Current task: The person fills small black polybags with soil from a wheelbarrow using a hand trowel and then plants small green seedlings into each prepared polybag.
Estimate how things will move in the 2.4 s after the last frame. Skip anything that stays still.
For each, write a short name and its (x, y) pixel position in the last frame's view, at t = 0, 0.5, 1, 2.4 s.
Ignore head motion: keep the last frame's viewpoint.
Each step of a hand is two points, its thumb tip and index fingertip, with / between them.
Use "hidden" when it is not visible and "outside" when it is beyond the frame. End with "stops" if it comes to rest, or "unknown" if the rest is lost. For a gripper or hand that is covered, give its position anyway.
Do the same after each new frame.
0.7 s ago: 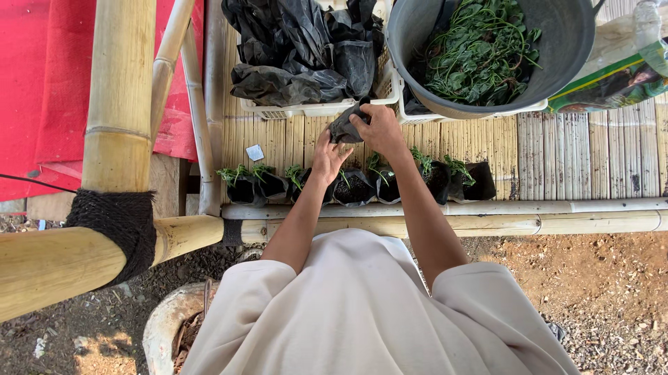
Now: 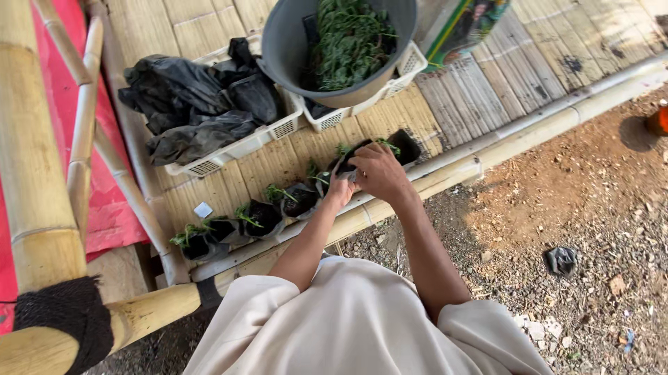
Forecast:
small black polybag: (347, 167) (426, 198) (457, 202) (482, 147)
left hand: (350, 160)/(354, 154) (412, 188)/(419, 190) (442, 188)/(447, 197) (456, 148)/(470, 147)
right hand: (359, 171)/(351, 161) (451, 218)/(447, 215) (495, 200)/(483, 198) (517, 134)/(505, 138)

